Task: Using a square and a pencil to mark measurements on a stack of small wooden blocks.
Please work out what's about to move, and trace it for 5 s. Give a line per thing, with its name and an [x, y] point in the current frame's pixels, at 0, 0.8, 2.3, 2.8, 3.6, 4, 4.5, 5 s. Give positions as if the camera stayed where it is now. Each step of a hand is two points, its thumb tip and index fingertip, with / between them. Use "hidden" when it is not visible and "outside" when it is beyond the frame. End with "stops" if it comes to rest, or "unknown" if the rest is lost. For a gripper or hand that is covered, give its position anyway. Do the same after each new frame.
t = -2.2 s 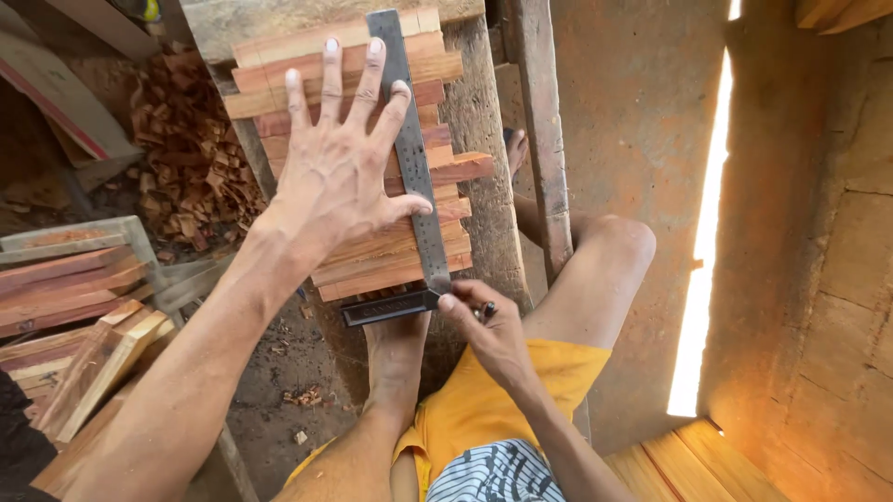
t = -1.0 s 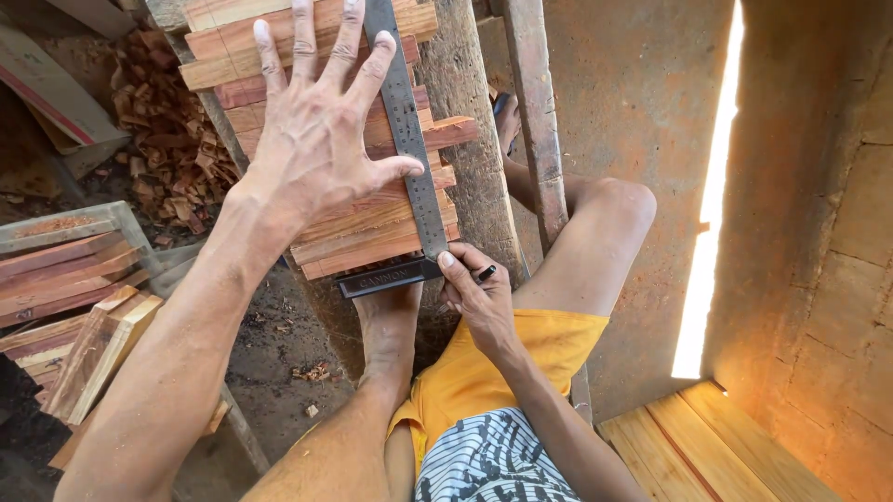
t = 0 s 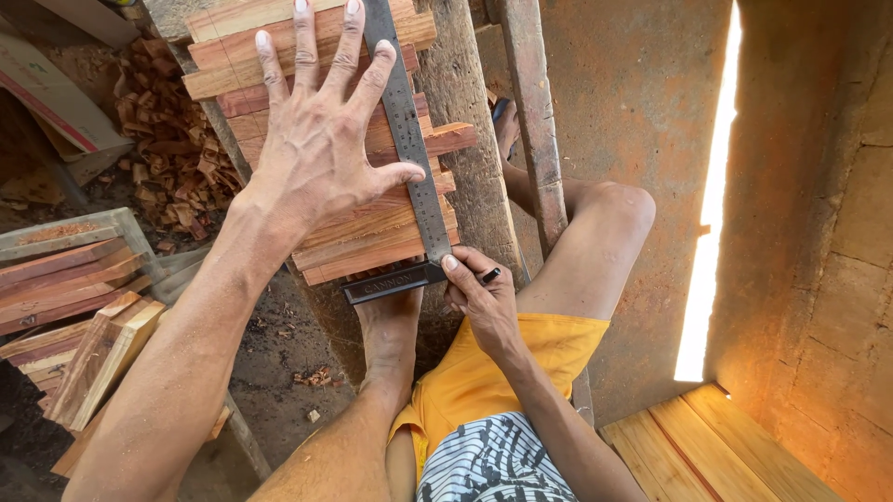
steel try square with black handle: [406, 132] [403, 127] [401, 144] [404, 139] [405, 153] [245, 176] [252, 167] [256, 171]
pen with black cap: [486, 279] [484, 281] [444, 95] [486, 292] [499, 295] [388, 306] [367, 314] [368, 308]
left hand: [427, 186]/[384, 48] [423, 188]/[382, 51] [417, 194]/[385, 58] [420, 190]/[385, 59] [413, 187]/[373, 61] [181, 108]/[198, 103] [215, 119]/[219, 123] [218, 117]/[224, 122]
right hand: [450, 262]/[437, 259] [449, 263]/[438, 263] [423, 78]/[410, 63] [470, 280]/[463, 265] [455, 286]/[450, 279] [344, 309]/[339, 305] [329, 298]/[327, 298] [330, 300]/[327, 295]

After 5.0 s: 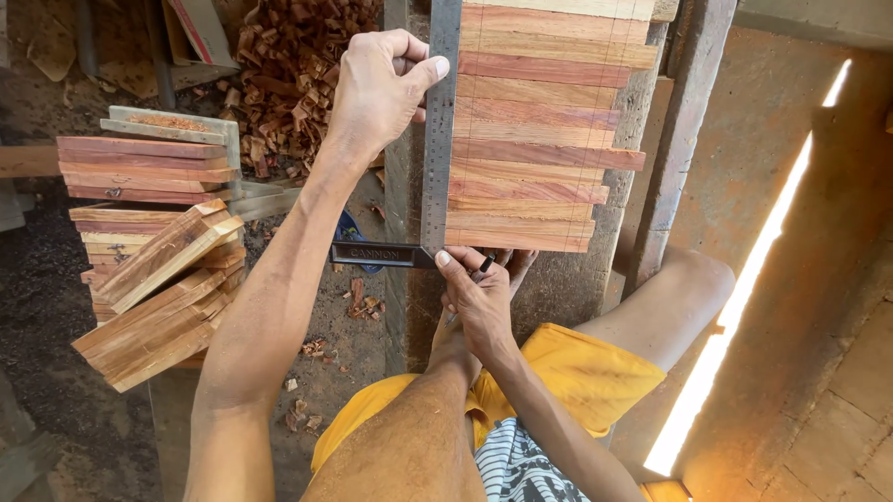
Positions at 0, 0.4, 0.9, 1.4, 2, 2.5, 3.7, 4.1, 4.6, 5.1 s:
pen with black cap: [474, 278] [477, 279] [479, 275] [479, 275] [478, 276] [481, 272] [500, 66] [487, 52] [479, 147] [461, 291]
right hand: [443, 258]/[437, 254] [442, 260]/[436, 256] [442, 261]/[435, 256] [443, 262]/[435, 257] [442, 261]/[434, 255] [443, 262]/[435, 253] [498, 74]/[497, 45] [482, 58]/[481, 31] [472, 150]/[470, 133] [454, 294]/[452, 270]

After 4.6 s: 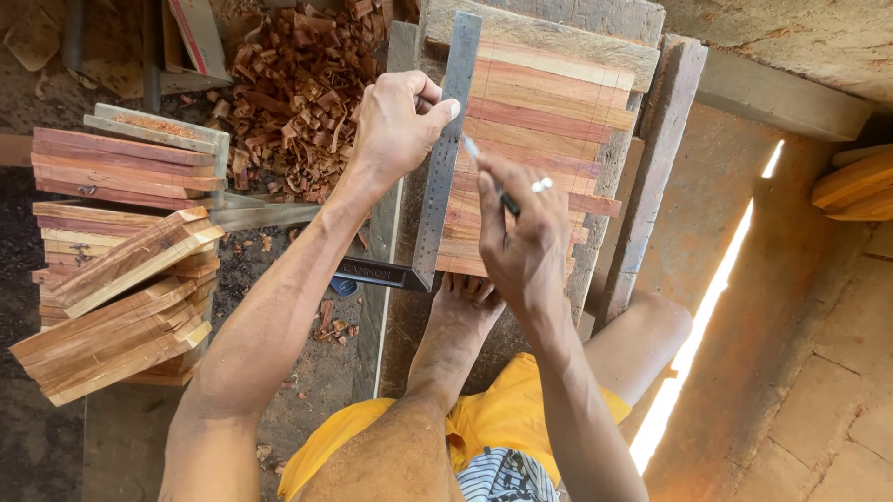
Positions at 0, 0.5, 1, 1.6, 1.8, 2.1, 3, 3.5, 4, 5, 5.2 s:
pen with black cap: [491, 177] [465, 306] [532, 318] [542, 312] [478, 313] [471, 287] [473, 285] [500, 308] [489, 226] [463, 299] [480, 230]
left hand: [452, 106]/[441, 109] [453, 105]/[440, 112] [452, 100]/[437, 99] [454, 92]/[441, 97] [460, 92]/[448, 98] [461, 89]/[451, 96] [462, 86]/[454, 93] [462, 86]/[452, 93] [458, 89]/[447, 95] stops
right hand: [486, 178]/[484, 164] [458, 308]/[457, 286] [521, 312]/[501, 314] [512, 304]/[500, 293] [455, 279]/[441, 277] [439, 269]/[433, 263] [445, 267]/[440, 265] [501, 281]/[478, 279] [484, 231]/[491, 207] [454, 296]/[454, 281] [471, 229]/[471, 225]

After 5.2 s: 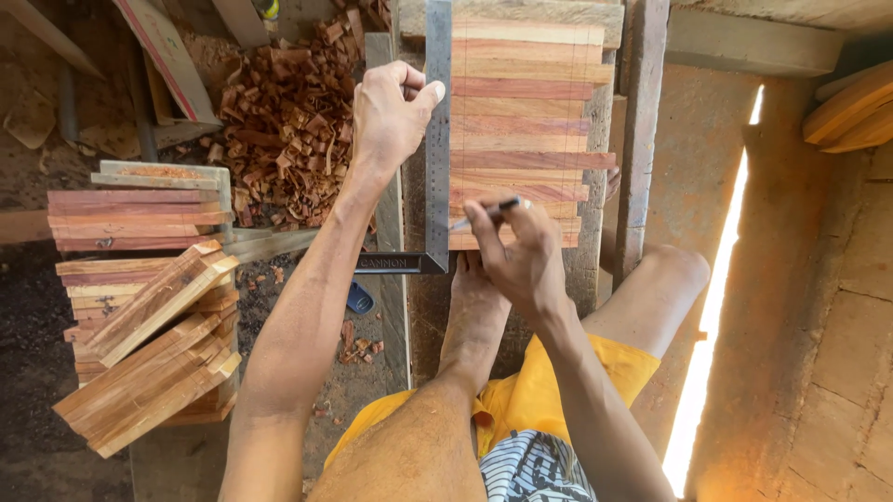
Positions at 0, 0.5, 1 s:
pen with black cap: [484, 213] [477, 69] [585, 192]
right hand: [475, 213]/[475, 210] [464, 60]/[466, 70] [554, 178]/[542, 177]

